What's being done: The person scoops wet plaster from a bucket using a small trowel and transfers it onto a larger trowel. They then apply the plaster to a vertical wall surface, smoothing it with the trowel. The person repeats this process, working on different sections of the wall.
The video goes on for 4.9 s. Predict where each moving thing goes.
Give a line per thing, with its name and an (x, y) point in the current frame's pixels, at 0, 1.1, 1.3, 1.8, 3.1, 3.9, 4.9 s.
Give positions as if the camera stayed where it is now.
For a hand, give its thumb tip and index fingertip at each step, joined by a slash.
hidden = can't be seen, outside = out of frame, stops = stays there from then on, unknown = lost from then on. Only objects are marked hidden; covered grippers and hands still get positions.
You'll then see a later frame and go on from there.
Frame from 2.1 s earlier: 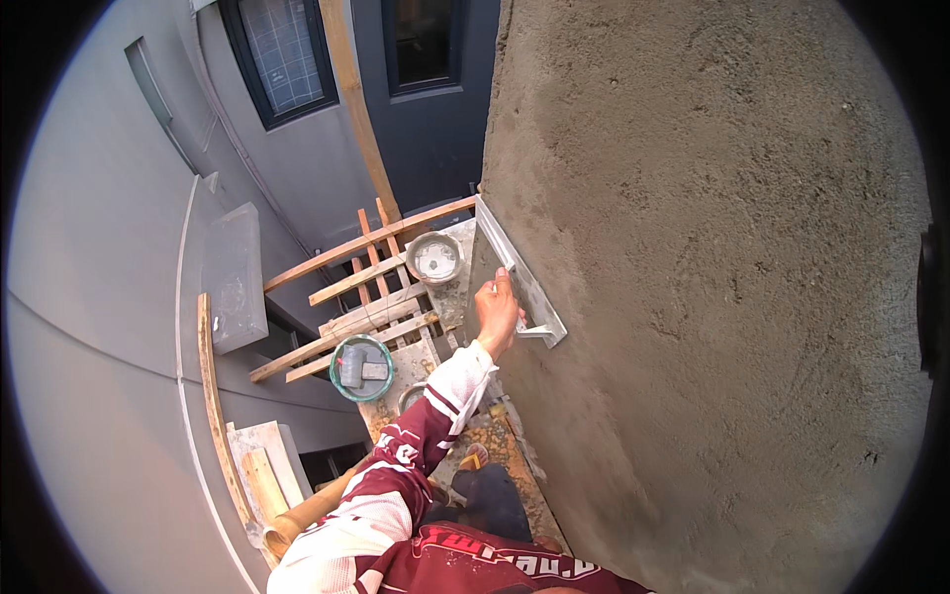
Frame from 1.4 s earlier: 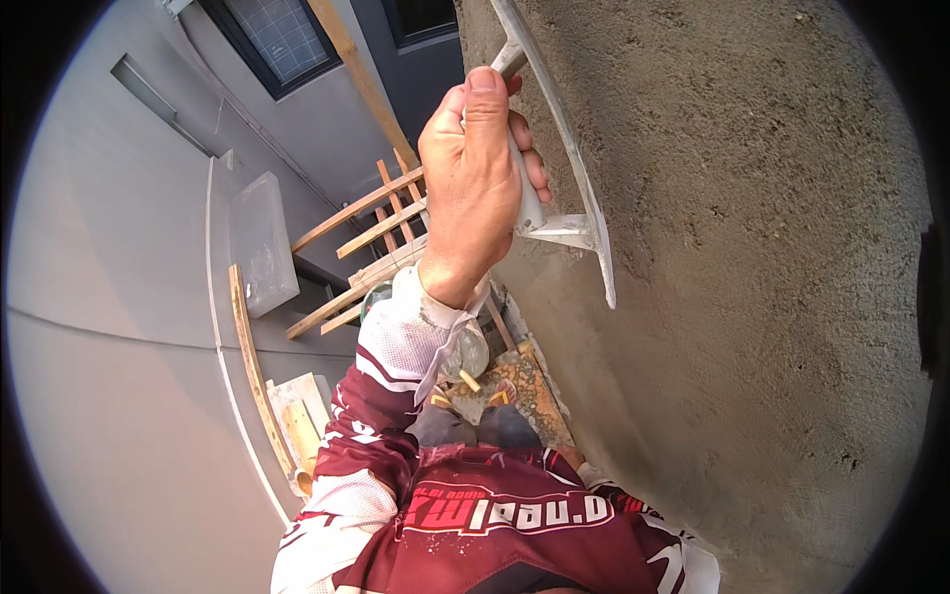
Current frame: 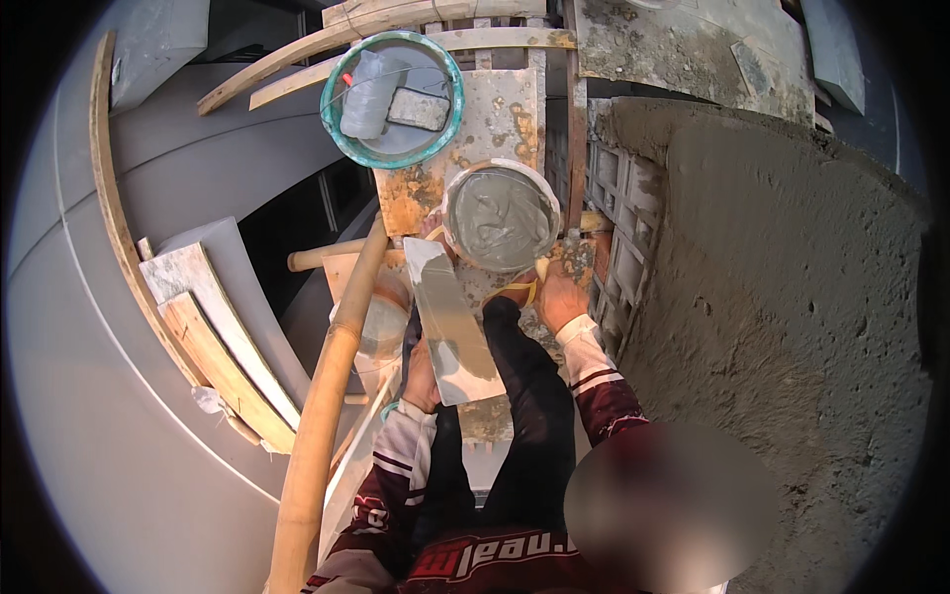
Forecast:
large rectangular finishing trowel: (451, 322) (439, 296) (439, 289) (497, 235) (513, 237) (607, 160) (717, 195)
small wooden-handled trowel: (537, 255) (506, 231) (508, 242) (540, 276) hidden hidden (507, 249)
left hand: (428, 329)/(446, 321) (423, 308)/(436, 304) (425, 298)/(436, 295) (477, 256)/(491, 258) (484, 258)/(497, 266) (594, 164)/(604, 173) (707, 186)/(699, 208)
right hand: (540, 288)/(554, 268) (495, 277)/(500, 275) (496, 287)/(498, 281) (516, 350)/(548, 307) (520, 298)/(528, 278) (522, 411)/(541, 387) (528, 407)/(542, 390)

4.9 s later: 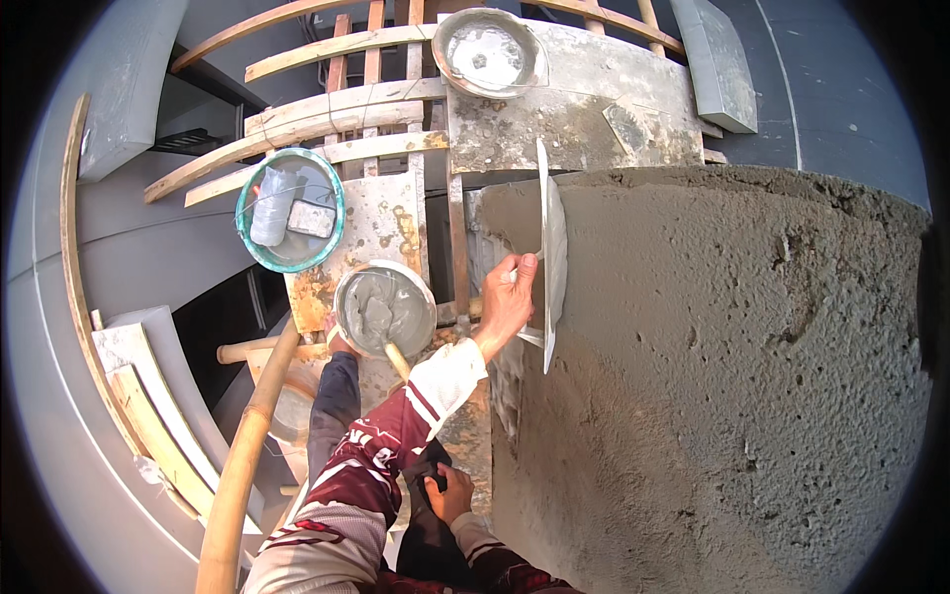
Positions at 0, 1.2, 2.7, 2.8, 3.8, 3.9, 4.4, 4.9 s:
large rectangular finishing trowel: (546, 260) hidden (644, 313) (695, 289) (602, 590) outside (70, 392) (57, 381)
right hand: (427, 481)/(439, 465) (499, 520)/(504, 511) (507, 547)/(507, 540) (507, 536)/(505, 530) (560, 506)/(571, 478) (629, 486)/(648, 436) (741, 230)/(738, 205) (757, 216)/(751, 200)

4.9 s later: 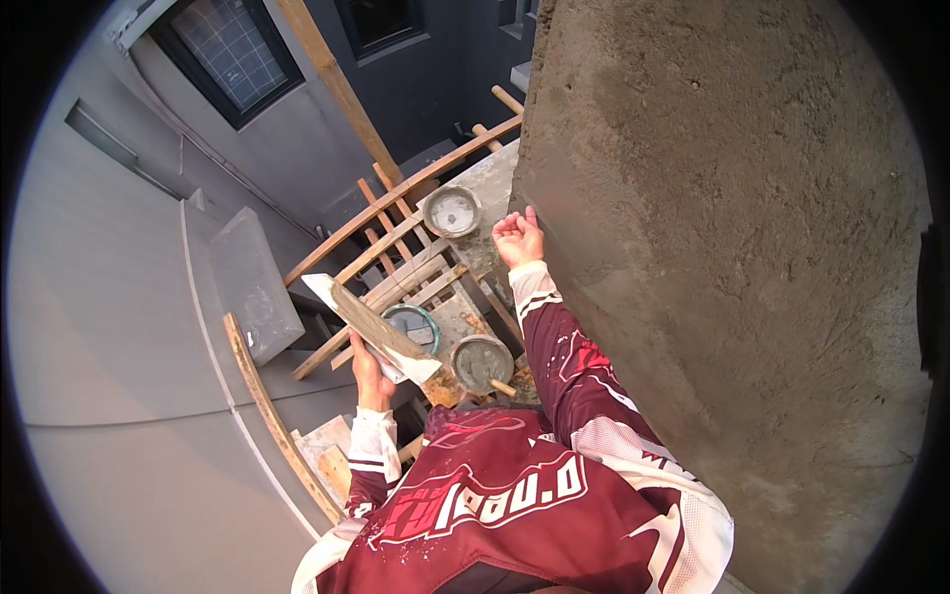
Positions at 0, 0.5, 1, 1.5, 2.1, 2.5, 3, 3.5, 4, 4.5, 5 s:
large rectangular finishing trowel: (373, 328) (371, 336) (374, 339) (381, 335) (380, 339) (380, 343) (446, 331) (487, 352) (486, 369) (489, 348) (546, 290)
left hand: (351, 328)/(377, 322) (349, 338)/(374, 329) (354, 338)/(377, 329) (362, 336)/(385, 328) (360, 341)/(383, 332) (358, 341)/(380, 332) (422, 323)/(450, 319) (473, 366)/(489, 351) (482, 376)/(502, 382) (472, 365)/(494, 349) (530, 287)/(546, 301)
right hand: (518, 217)/(529, 208) (520, 214)/(527, 206) (510, 219)/(519, 207) (530, 208)/(524, 216) (534, 202)/(529, 208) (554, 340)/(566, 315) (556, 350)/(545, 320) (565, 313)/(542, 284) (561, 315)/(535, 287) (570, 348)/(558, 327) (641, 488)/(645, 478)

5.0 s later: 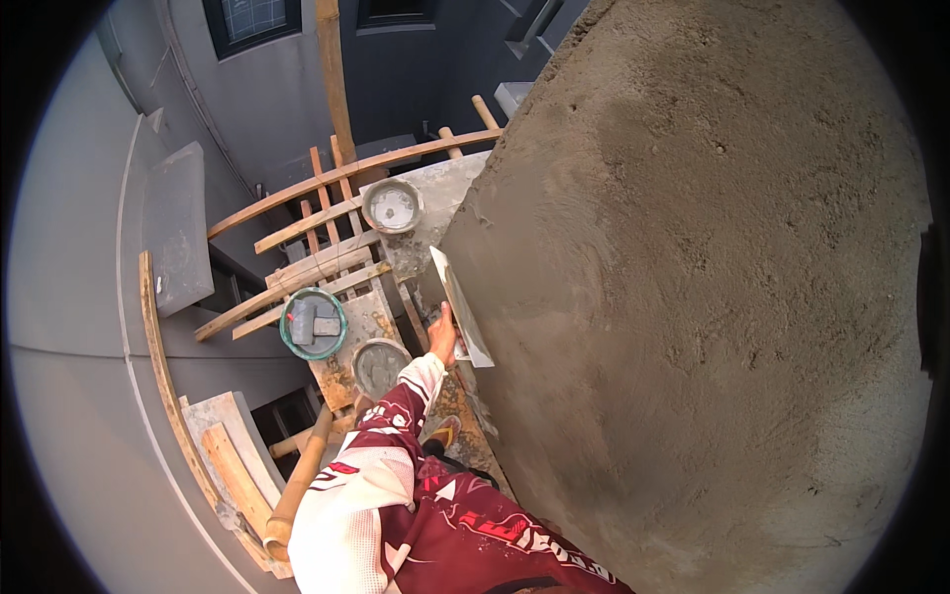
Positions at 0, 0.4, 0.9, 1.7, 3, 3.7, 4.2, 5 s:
large rectangular finishing trowel: (460, 309) (464, 255) (556, 234) (563, 291) (505, 131) (490, 193) (602, 195) (496, 227)
left hand: (445, 302)/(457, 320) (452, 250)/(463, 271) (544, 244)/(533, 252) (543, 312)/(521, 299) (500, 139)/(478, 150) (475, 183)/(476, 212) (590, 196)/(571, 221) (477, 240)/(462, 247)
right hand: (528, 524)/(532, 514) (527, 507)/(531, 498) (527, 481)/(531, 473) (521, 487)/(524, 484) (507, 479)/(512, 476) (506, 481)/(510, 477) (512, 481)/(517, 476) (525, 531)/(530, 526)

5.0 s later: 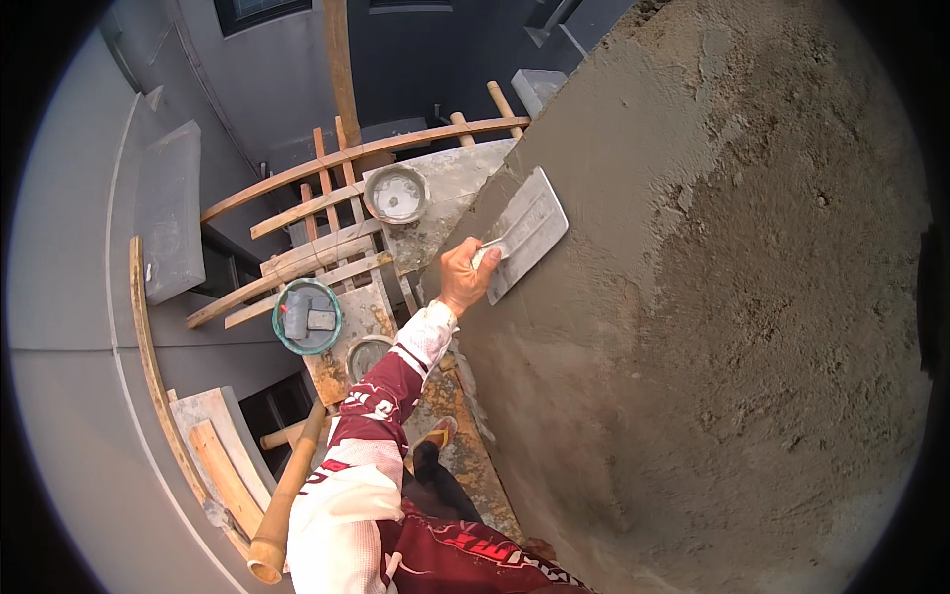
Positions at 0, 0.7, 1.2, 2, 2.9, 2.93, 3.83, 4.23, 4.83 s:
large rectangular finishing trowel: (522, 236) (525, 232) (504, 274) (477, 289) (648, 313) (606, 304) (463, 284) (502, 265) (472, 313)
left hand: (500, 251)/(482, 255) (508, 221)/(507, 255) (484, 270)/(491, 298) (459, 284)/(467, 309) (620, 318)/(600, 336) (583, 306)/(573, 330) (449, 277)/(455, 301) (487, 259)/(489, 288) (460, 308)/(466, 332)
right hand: (522, 546)/(527, 541) (522, 521)/(526, 516) (535, 496)/(540, 488) (537, 519)/(541, 512) (529, 495)/(534, 488) (532, 498)/(536, 489) (529, 533)/(533, 524) (521, 539)/(526, 531) (511, 520)/(513, 512)

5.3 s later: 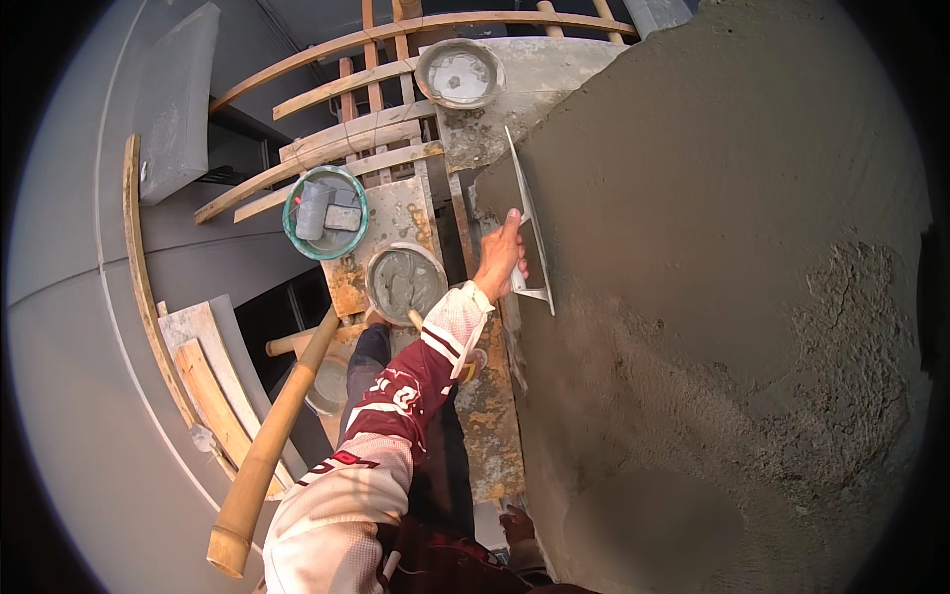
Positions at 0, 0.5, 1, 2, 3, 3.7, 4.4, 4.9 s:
large rectangular finishing trowel: (528, 223) (519, 292) (361, 372) (372, 369) (380, 308) (419, 284) (391, 295) (449, 283)
small wooden-handled trowel: (411, 312) (411, 312) (411, 313) (428, 305) (409, 304) (409, 332) (433, 326) hidden
left hand: (512, 211)/(515, 242) (493, 298)/(517, 320) (343, 373)/(359, 368) (365, 387)/(370, 379) (370, 314)/(379, 313) (398, 306)/(407, 303) (346, 331)/(362, 331) (437, 290)/(445, 289)
right hand: (499, 518)/(507, 507) (486, 445)/(488, 431) (411, 338)/(426, 324) (439, 327)/(450, 319) (421, 345)/(422, 349) (415, 394)/(433, 368) (432, 355)/(441, 338) (467, 388)/(477, 375)

